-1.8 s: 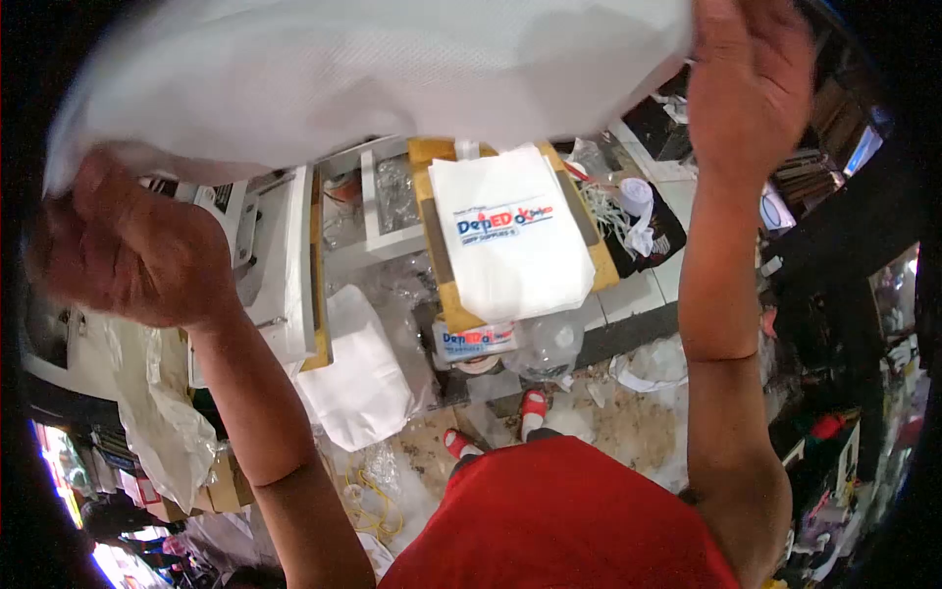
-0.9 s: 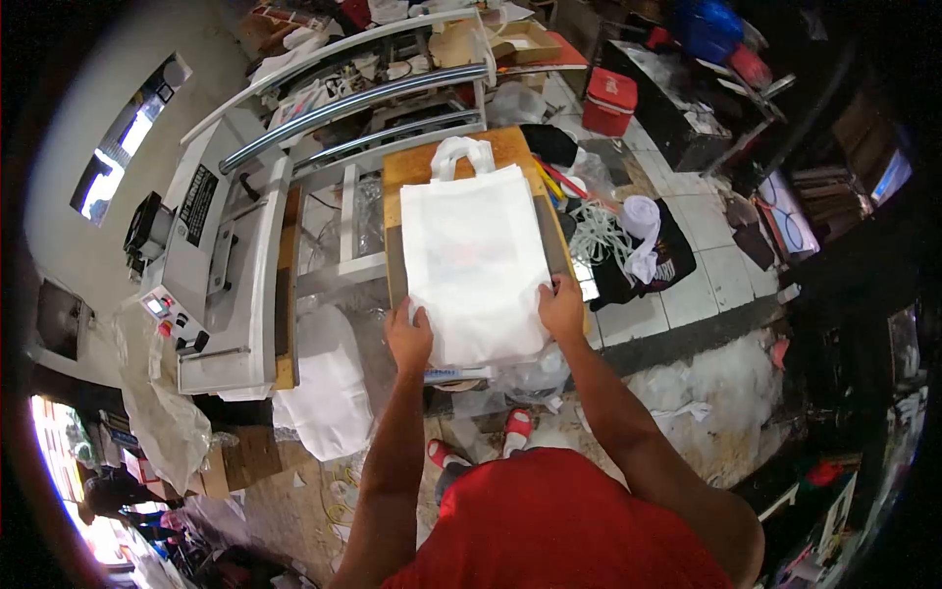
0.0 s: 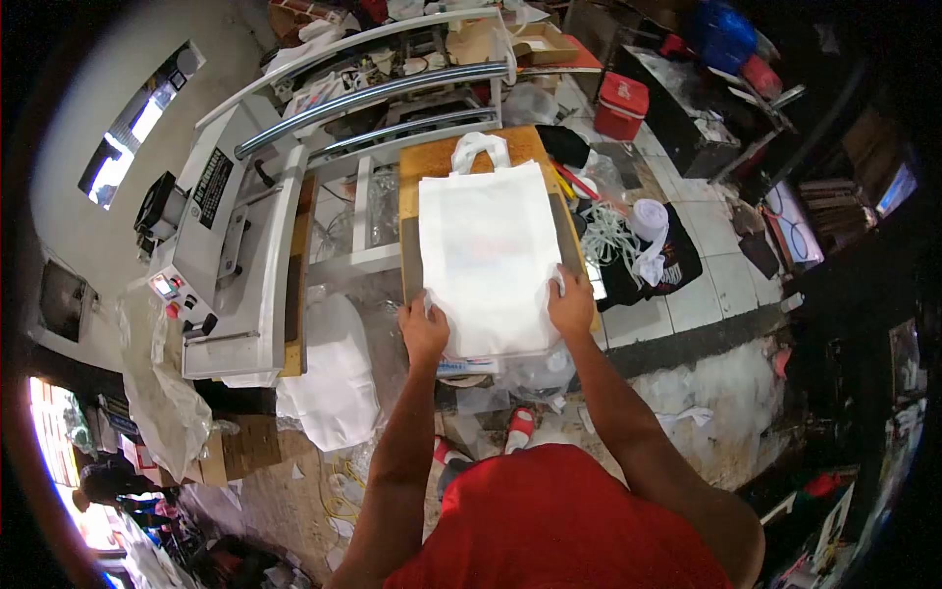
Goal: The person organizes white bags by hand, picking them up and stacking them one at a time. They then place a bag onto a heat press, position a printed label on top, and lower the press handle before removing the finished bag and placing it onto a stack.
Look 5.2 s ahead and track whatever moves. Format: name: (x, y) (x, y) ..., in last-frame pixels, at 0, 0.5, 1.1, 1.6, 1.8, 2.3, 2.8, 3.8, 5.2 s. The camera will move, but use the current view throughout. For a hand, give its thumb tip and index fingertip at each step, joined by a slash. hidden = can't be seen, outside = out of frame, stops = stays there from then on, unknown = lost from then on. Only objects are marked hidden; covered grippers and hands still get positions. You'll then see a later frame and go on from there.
left hand: (433, 308)/(423, 289) (482, 311)/(479, 281) (484, 311)/(478, 279) (445, 320)/(427, 308) (445, 319)/(427, 307) (437, 319)/(425, 304) (441, 311)/(421, 309) (264, 405)/(252, 378) unknown
right hand: (552, 281)/(562, 261) (501, 279)/(495, 255) (524, 208)/(529, 190) (558, 300)/(572, 291) (559, 294)/(574, 284) (557, 302)/(572, 287) (573, 293)/(585, 288) (568, 292)/(576, 281) unknown

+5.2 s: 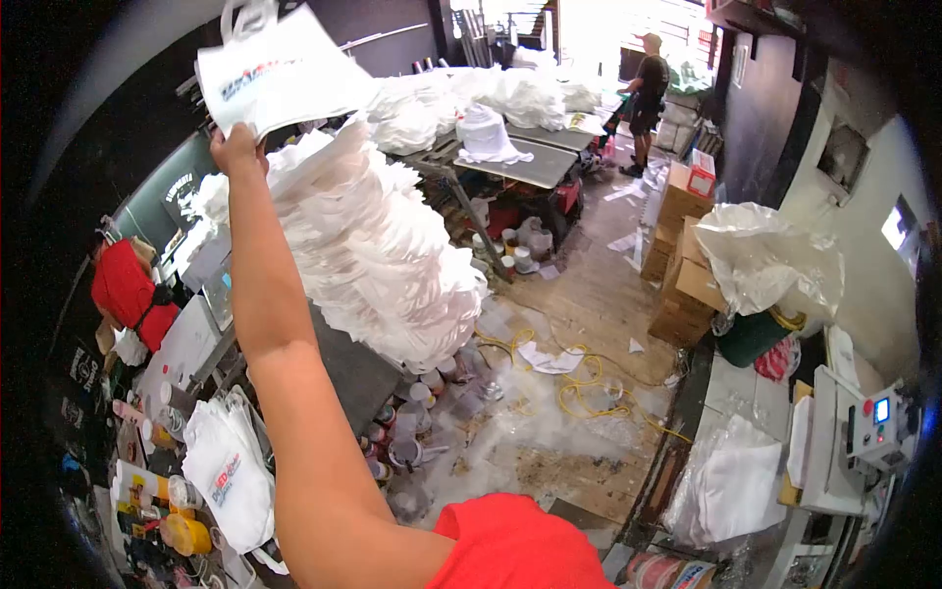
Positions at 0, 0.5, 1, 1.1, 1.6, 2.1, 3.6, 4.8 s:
printed white tote bag: (799, 439) (799, 439) (799, 439) (799, 439) (799, 442) (770, 477) (337, 126) hidden

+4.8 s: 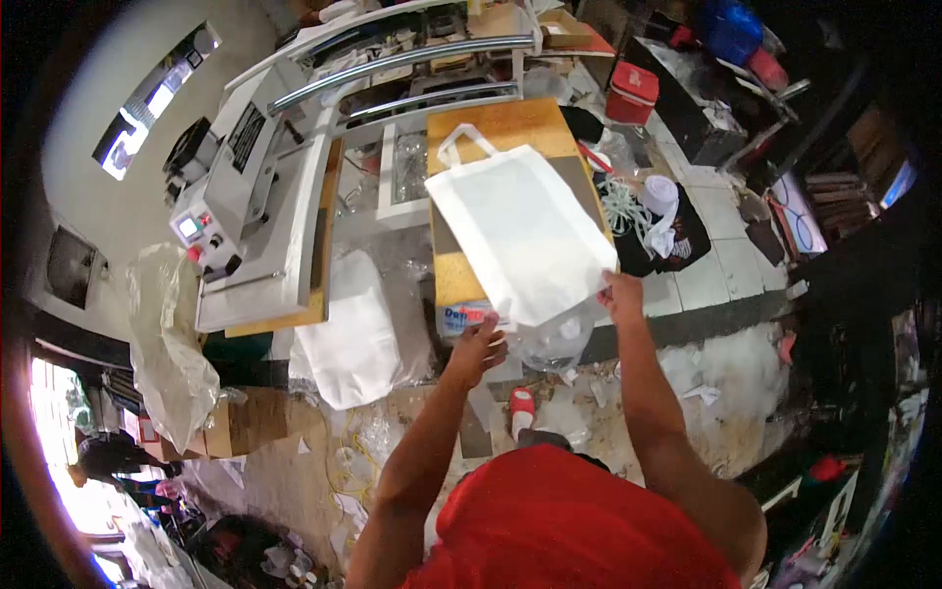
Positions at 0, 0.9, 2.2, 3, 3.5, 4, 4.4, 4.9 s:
white tote bag: (521, 236) (512, 53) (518, 217) (504, 66) (512, 212) stops
left hand: (489, 319)/(493, 326) (427, 78)/(424, 54) (461, 243)/(450, 229) (423, 141)/(424, 132) (460, 239)/(451, 225) (462, 245)/(456, 230) stops
right hand: (608, 266)/(606, 270) (617, 97)/(617, 78) (570, 215)/(591, 205) (604, 122)/(599, 104) (579, 221)/(577, 210) stops

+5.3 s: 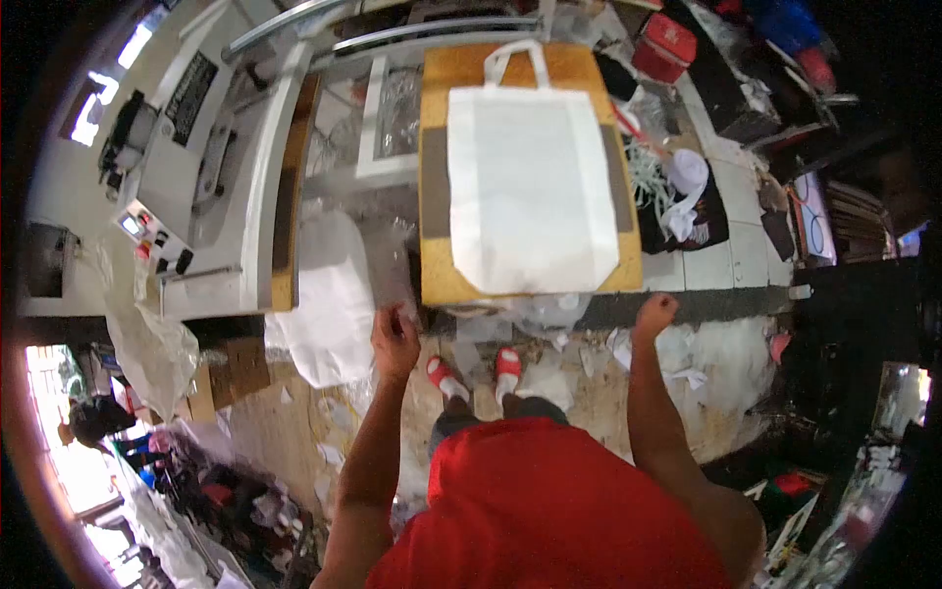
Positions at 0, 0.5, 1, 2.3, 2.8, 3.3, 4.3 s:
printed logo transfer label: (470, 295) (470, 295) (504, 281) (525, 175) stops
left hand: (405, 314)/(402, 304) (401, 504)/(399, 502) (374, 476)/(374, 474) (494, 207)/(486, 179) (494, 204)/(479, 173) (492, 206)/(476, 174) (465, 211)/(450, 178)
right hand: (654, 286)/(654, 285) (513, 289)/(517, 286) (520, 287)/(525, 280) (576, 204)/(589, 182) stops

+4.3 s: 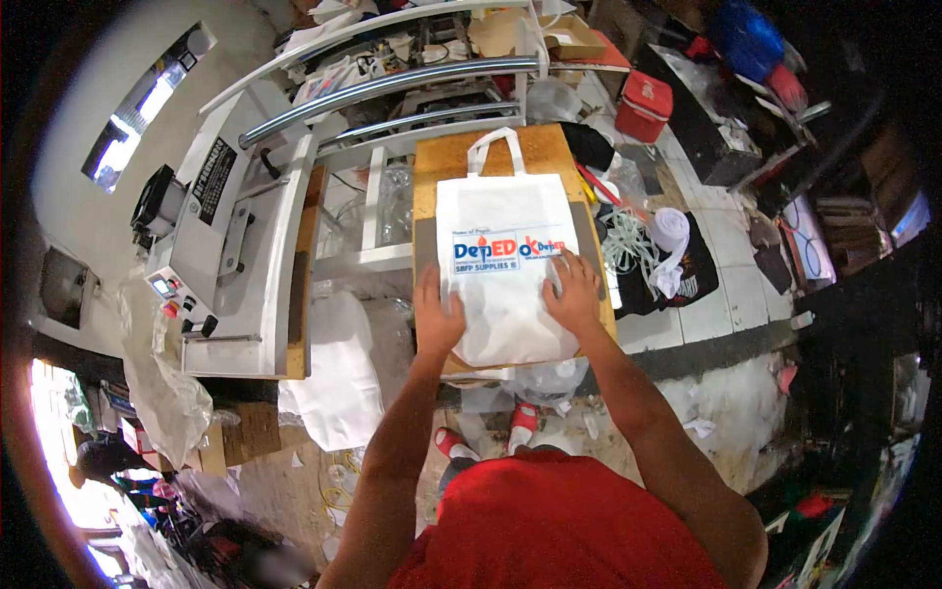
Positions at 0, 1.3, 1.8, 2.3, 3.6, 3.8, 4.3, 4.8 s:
heat press head: (225, 247) (275, 237) (393, 228) (493, 225) (513, 230) stops
printed logo transfer label: (508, 250) (508, 251) (544, 248) hidden hidden hidden hidden hidden
white tote bag: (336, 374) (336, 374) (336, 374) (336, 374) (316, 407) (302, 462) (262, 499) (193, 257)
left hand: (450, 295)/(436, 267) (273, 315)/(264, 317) (414, 312)/(404, 304) (431, 406)/(435, 394) (284, 416)/(267, 402) (273, 457)/(251, 429) (209, 442)/(210, 424) (165, 308)/(162, 296)
right hand: (548, 281)/(556, 255) (549, 282)/(560, 253) (570, 266)/(584, 241) (477, 309)/(492, 294) (416, 456)/(426, 447) (371, 491)/(378, 485) (274, 484)/(283, 464) (208, 311)/(213, 301)

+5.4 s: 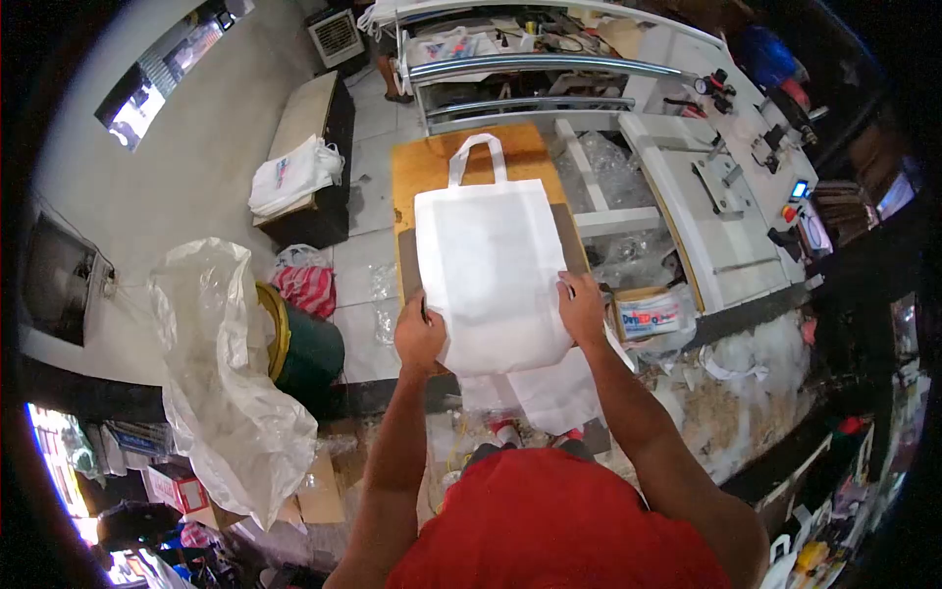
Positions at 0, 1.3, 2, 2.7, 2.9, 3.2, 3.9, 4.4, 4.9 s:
printed logo transfer label: (651, 315) (645, 318) (646, 310) (546, 282) (495, 260) stops
left hand: (428, 309)/(420, 288) (480, 540)/(476, 537) (528, 477)/(521, 473) (486, 287)/(480, 273) (441, 267)/(430, 258) (445, 288)/(436, 271) (452, 291)/(443, 273) (450, 291)/(439, 273) (431, 307)/(419, 299)
right hand: (560, 281)/(564, 271) (631, 316)/(630, 306) (643, 300)/(639, 294) (593, 266)/(598, 243) (545, 269)/(553, 244) (530, 281)/(536, 256) (534, 278)/(543, 250) (535, 278)/(542, 252) (559, 278)/(573, 268)

